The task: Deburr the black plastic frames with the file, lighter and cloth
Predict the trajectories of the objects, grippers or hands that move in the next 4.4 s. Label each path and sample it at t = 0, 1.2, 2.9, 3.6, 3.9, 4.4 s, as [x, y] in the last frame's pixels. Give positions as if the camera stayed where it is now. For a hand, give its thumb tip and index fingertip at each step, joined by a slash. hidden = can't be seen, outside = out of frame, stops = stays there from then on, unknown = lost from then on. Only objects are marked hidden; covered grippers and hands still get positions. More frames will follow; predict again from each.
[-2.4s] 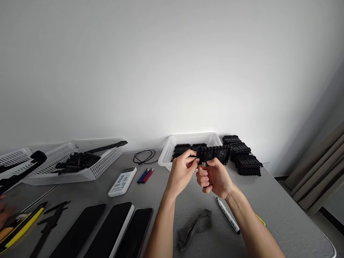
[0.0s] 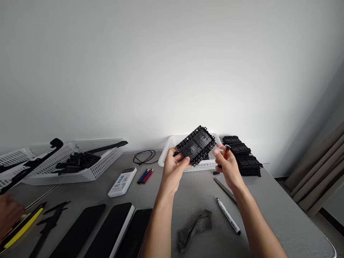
black plastic frame: [196, 145] [205, 156] [203, 154] [201, 158] [207, 152] [204, 147]
orange lighter: [225, 153] [210, 164] [231, 153] [223, 154] [234, 152] [236, 151]
left hand: [192, 157]/[182, 151] [198, 160]/[199, 153] [194, 156]/[192, 150] [186, 150]/[187, 149] [188, 154]/[191, 147] [196, 155]/[193, 149]
right hand: [215, 151]/[220, 151] [211, 160]/[212, 168] [223, 149]/[228, 157] [214, 153]/[220, 160] [222, 149]/[226, 157] [230, 149]/[228, 157]

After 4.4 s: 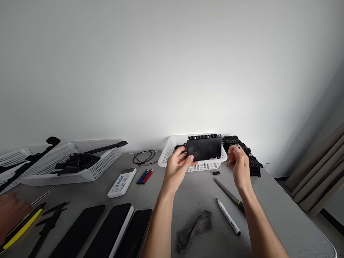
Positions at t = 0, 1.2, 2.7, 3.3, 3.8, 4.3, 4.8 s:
black plastic frame: [204, 148] [213, 152] [196, 145] [199, 151] [204, 166] [201, 186] [204, 179]
orange lighter: [236, 151] [204, 169] [222, 160] [227, 199] [230, 205] [234, 212] [234, 212]
left hand: [196, 155]/[193, 149] [200, 161]/[200, 155] [188, 153]/[183, 150] [192, 157]/[183, 157] [194, 171]/[186, 175] [191, 189]/[187, 199] [187, 185]/[188, 187]
right hand: [230, 150]/[228, 158] [207, 165]/[208, 174] [224, 151]/[217, 157] [227, 198]/[225, 199] [228, 206]/[226, 206] [212, 180]/[210, 180] [214, 178]/[215, 178]

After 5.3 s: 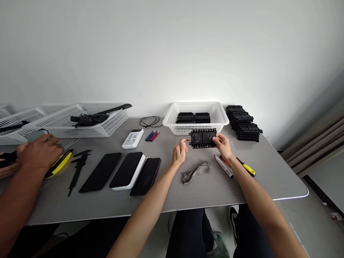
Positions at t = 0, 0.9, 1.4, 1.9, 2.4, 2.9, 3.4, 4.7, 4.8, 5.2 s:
black plastic frame: [203, 138] [201, 141] [197, 140] [197, 140] [198, 143] [200, 146] [200, 145] [197, 145] stops
metal file with yellow and black handle: [241, 163] [241, 163] [234, 157] [226, 143] [212, 146] [213, 148] [212, 149] [220, 145] stops
left hand: [184, 144]/[191, 143] [193, 143]/[192, 144] [191, 142]/[189, 143] [190, 143]/[187, 142] [191, 144]/[191, 141] [194, 144]/[192, 142] [193, 143]/[192, 142] stops
right hand: [214, 139]/[214, 140] [215, 140]/[215, 141] [226, 155]/[231, 154] [223, 142]/[225, 144] [211, 143]/[213, 147] [210, 144]/[211, 146] [208, 144]/[210, 147] [215, 141]/[217, 144] stops

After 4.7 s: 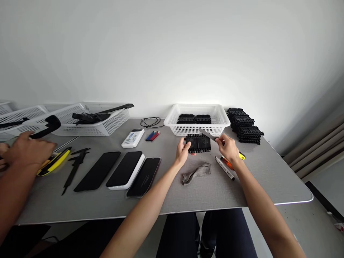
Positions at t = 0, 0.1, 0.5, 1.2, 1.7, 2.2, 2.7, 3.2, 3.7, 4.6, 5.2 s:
black plastic frame: [198, 144] [197, 144] [198, 144] [198, 143] [200, 140] [202, 151] [200, 150] [200, 149] [198, 149] [198, 148] [195, 145]
metal file with yellow and black handle: [221, 143] [223, 143] [222, 144] [218, 144] [218, 139] [215, 140] [212, 148] [216, 145] [217, 144] [214, 147] [213, 148]
left hand: [192, 142]/[190, 140] [192, 142]/[190, 140] [192, 142]/[190, 139] [192, 142]/[189, 138] [193, 142]/[189, 140] [201, 146]/[200, 141] [199, 145]/[195, 141] [200, 145]/[195, 140] [198, 145]/[193, 140] [197, 144]/[192, 140] [191, 142]/[183, 143]
right hand: [216, 140]/[218, 144] [217, 140]/[219, 144] [217, 140]/[219, 143] [216, 141]/[218, 144] [209, 144]/[213, 135] [209, 142]/[211, 137] [207, 144]/[211, 149] [208, 143]/[212, 148] [211, 140]/[215, 146] [209, 143]/[213, 148] [204, 148]/[207, 139]

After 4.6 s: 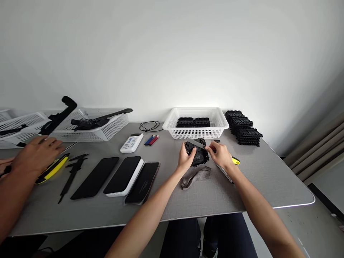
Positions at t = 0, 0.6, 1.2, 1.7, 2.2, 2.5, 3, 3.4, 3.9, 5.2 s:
metal file with yellow and black handle: [212, 150] [211, 151] [216, 145] [211, 152] [211, 150] [212, 150] [215, 148] [216, 147] [221, 145] [217, 143]
left hand: [196, 147]/[191, 143] [190, 145]/[181, 146] [195, 148]/[193, 145] [196, 149]/[193, 144] [197, 149]/[194, 144] [196, 149]/[194, 145] [194, 149]/[191, 144] [193, 148]/[189, 144] [192, 148]/[189, 144] [191, 148]/[184, 142]
right hand: [208, 146]/[212, 151] [203, 152]/[205, 142] [210, 143]/[214, 143] [206, 148]/[212, 151] [207, 146]/[213, 150] [207, 146]/[213, 150] [210, 144]/[217, 149] [211, 143]/[219, 148] [215, 141]/[223, 147] [212, 140]/[215, 141]

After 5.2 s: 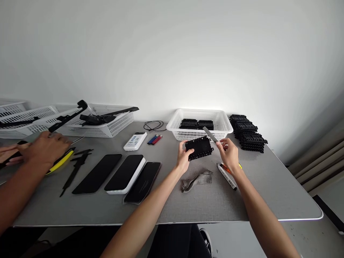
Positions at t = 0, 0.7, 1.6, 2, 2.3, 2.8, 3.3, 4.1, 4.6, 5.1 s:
black plastic frame: [199, 148] [202, 155] [201, 154] [199, 152] [204, 156] [205, 148] [201, 147] [208, 150] stops
metal file with yellow and black handle: [221, 146] [218, 150] [219, 151] [223, 147] [218, 150] [219, 149] [223, 149] [224, 157] stops
left hand: [194, 150]/[188, 143] [204, 154]/[202, 150] [202, 153]/[200, 151] [202, 153]/[198, 151] [203, 157]/[198, 160] [196, 148]/[199, 149] [198, 149]/[198, 146] [203, 154]/[201, 149] stops
right hand: [216, 143]/[219, 144] [211, 147]/[213, 150] [211, 147]/[216, 154] [220, 140]/[221, 151] [212, 146]/[212, 150] [212, 147]/[218, 147] [214, 143]/[218, 144] [213, 152]/[223, 159] stops

